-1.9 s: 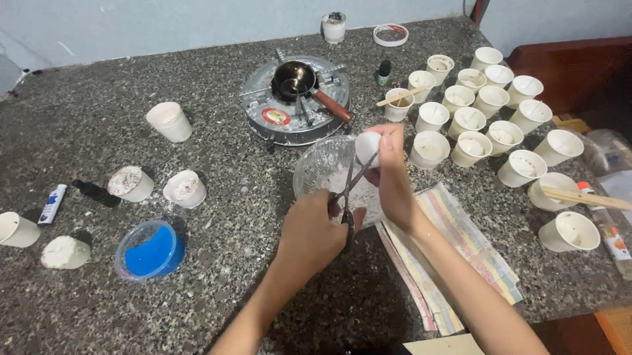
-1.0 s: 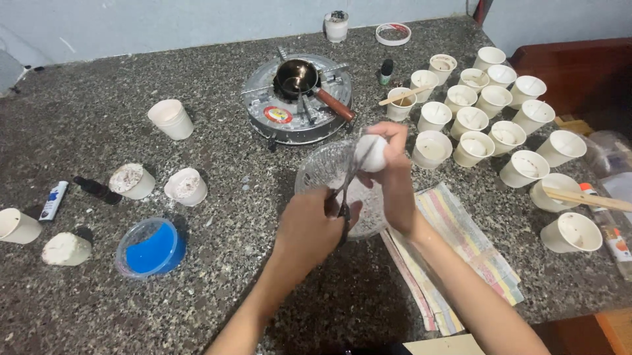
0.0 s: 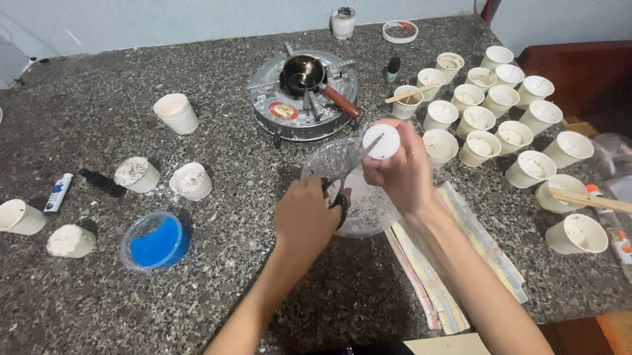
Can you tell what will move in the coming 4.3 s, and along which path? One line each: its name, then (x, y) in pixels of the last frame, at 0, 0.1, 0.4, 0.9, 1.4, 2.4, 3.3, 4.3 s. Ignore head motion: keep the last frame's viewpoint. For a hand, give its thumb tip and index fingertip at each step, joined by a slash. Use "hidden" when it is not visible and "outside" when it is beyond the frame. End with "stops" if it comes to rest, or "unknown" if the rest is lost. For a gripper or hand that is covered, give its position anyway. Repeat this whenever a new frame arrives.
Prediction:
black-handled scissors: (344, 177) (344, 177) (351, 182) (354, 195) (351, 201) (350, 187) (355, 204) (349, 183)
small white wax candle: (381, 143) (383, 142) (385, 144) (380, 154) (382, 156) (380, 149) (384, 159) (383, 151)
left hand: (338, 203)/(317, 194) (334, 205)/(316, 197) (358, 202)/(333, 208) (357, 216)/(340, 223) (371, 208)/(352, 244) (374, 203)/(335, 203) (375, 207)/(343, 238) (346, 212)/(321, 184)
right hand: (406, 125)/(374, 125) (408, 123)/(375, 123) (407, 123)/(377, 125) (399, 137)/(381, 138) (390, 150)/(384, 139) (399, 131)/(380, 134) (408, 147)/(390, 137) (397, 128)/(375, 138)

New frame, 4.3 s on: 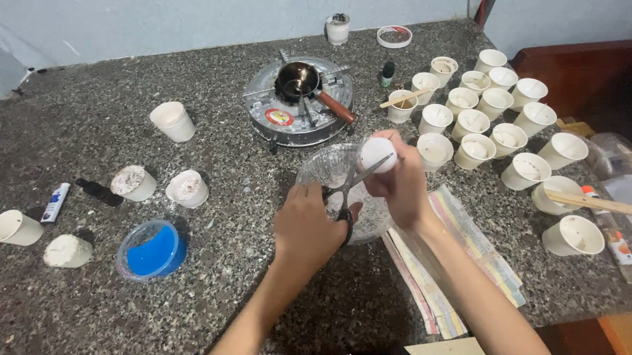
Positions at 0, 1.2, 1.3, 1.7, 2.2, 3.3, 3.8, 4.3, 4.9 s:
black-handled scissors: (346, 188) (352, 203) (351, 195) (350, 193) (348, 190) (347, 193) (347, 203) (351, 200) (347, 207)
left hand: (343, 217)/(317, 189) (376, 210)/(352, 233) (350, 211)/(335, 216) (345, 218)/(327, 205) (343, 220)/(323, 198) (362, 208)/(322, 207) (358, 223)/(336, 234) (361, 226)/(342, 233) (363, 222)/(343, 247)
right hand: (391, 133)/(370, 144) (402, 137)/(385, 138) (400, 133)/(378, 143) (403, 126)/(375, 140) (402, 126)/(367, 148) (393, 125)/(369, 158) (388, 134)/(372, 145) (388, 140)/(375, 142) (407, 136)/(384, 135)

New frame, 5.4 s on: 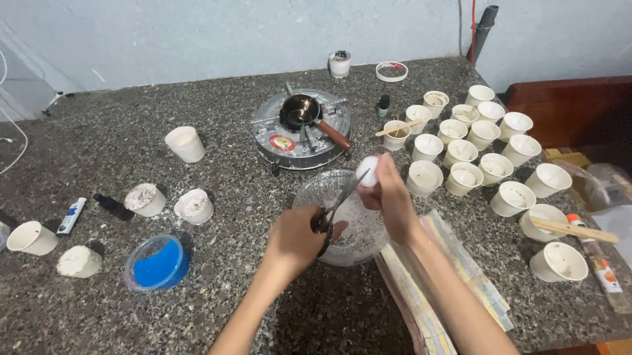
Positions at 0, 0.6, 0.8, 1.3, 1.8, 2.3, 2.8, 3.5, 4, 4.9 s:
left hand: (348, 228)/(322, 235) (328, 229)/(316, 233) (321, 229)/(311, 231) (330, 235)/(316, 231) (329, 235)/(318, 231) (325, 233)/(318, 232) (325, 232)/(317, 223) (330, 232)/(318, 235) (339, 225)/(319, 233) (349, 228)/(320, 233)
right hand: (387, 155)/(363, 169) (370, 165)/(354, 157) (371, 169)/(358, 159) (377, 166)/(358, 161) (376, 174)/(363, 167) (364, 195)/(363, 169) (371, 175)/(359, 167) (366, 168)/(363, 159) (382, 163)/(355, 164) (394, 157)/(369, 168)

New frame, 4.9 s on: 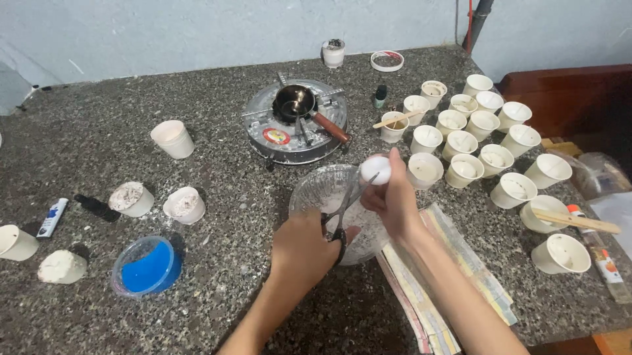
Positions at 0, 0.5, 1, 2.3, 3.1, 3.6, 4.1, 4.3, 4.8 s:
black-handled scissors: (342, 211) (335, 205) (337, 202) (327, 214) (330, 218) (313, 224) (320, 203) (324, 200) (328, 188)
small white wax candle: (375, 171) (358, 180) (363, 172) (362, 178) (370, 182) (369, 179) (385, 184) (388, 182) (378, 171)
left hand: (351, 225)/(320, 231) (337, 240)/(306, 203) (334, 235)/(316, 217) (334, 234)/(319, 245) (348, 234)/(324, 249) (338, 233)/(319, 252) (332, 239)/(305, 239) (318, 236)/(309, 213) (333, 212)/(316, 225)
right hand: (395, 150)/(369, 162) (372, 165)/(357, 166) (372, 159)/(352, 156) (367, 163)/(366, 166) (369, 166)/(365, 163) (367, 173)/(367, 162) (386, 171)/(376, 175) (388, 169)/(382, 175) (377, 157)/(375, 162)

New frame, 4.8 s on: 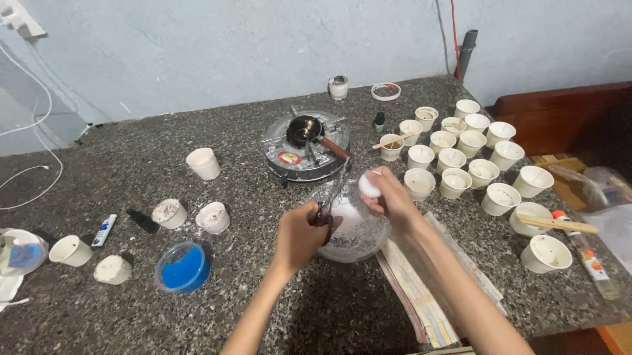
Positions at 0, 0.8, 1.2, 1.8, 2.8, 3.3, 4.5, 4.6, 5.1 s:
black-handled scissors: (330, 200) (342, 209) (339, 211) (340, 210) (336, 210) (337, 215) (342, 222) (343, 220) (341, 212)
small white wax candle: (370, 184) (364, 178) (367, 180) (364, 181) (356, 182) (360, 191) (364, 179) stops
left hand: (335, 220)/(320, 231) (342, 236)/(319, 207) (333, 235)/(323, 234) (338, 236)/(317, 211) (333, 237)/(316, 221) (336, 238)/(316, 220) (352, 228)/(337, 250) (346, 228)/(337, 243) (343, 236)/(323, 228)
right hand: (369, 173)/(368, 177) (365, 163)/(365, 174) (365, 166)/(365, 174) (368, 165)/(367, 189) (368, 155)/(344, 193) (369, 162)/(358, 192) (373, 170)/(365, 166) (376, 169)/(366, 162) (381, 160)/(355, 172)

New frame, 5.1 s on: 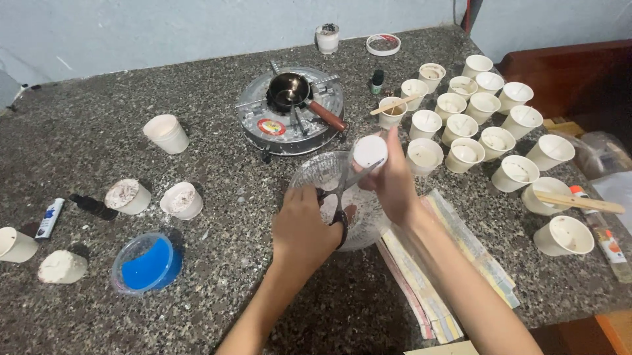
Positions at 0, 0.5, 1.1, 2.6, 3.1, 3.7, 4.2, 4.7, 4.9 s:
black-handled scissors: (340, 190) (340, 196) (337, 212) (342, 191) (340, 195) (337, 191) (338, 192) (334, 192) (333, 189)
small white wax candle: (370, 154) (366, 158) (383, 153) (373, 156) (364, 165) (372, 159) stops
left hand: (342, 218)/(318, 209) (340, 224)/(317, 206) (342, 218)/(342, 236) (337, 221)/(325, 213) (343, 224)/(322, 210) (329, 219)/(319, 217) (329, 219)/(317, 213) (323, 214)/(322, 216) (324, 213)/(316, 215)
right hand: (392, 126)/(357, 142) (387, 131)/(365, 139) (395, 123)/(371, 135) (401, 121)/(357, 138) (395, 136)/(364, 145) (388, 129)/(366, 145) (384, 130)/(370, 143) stops

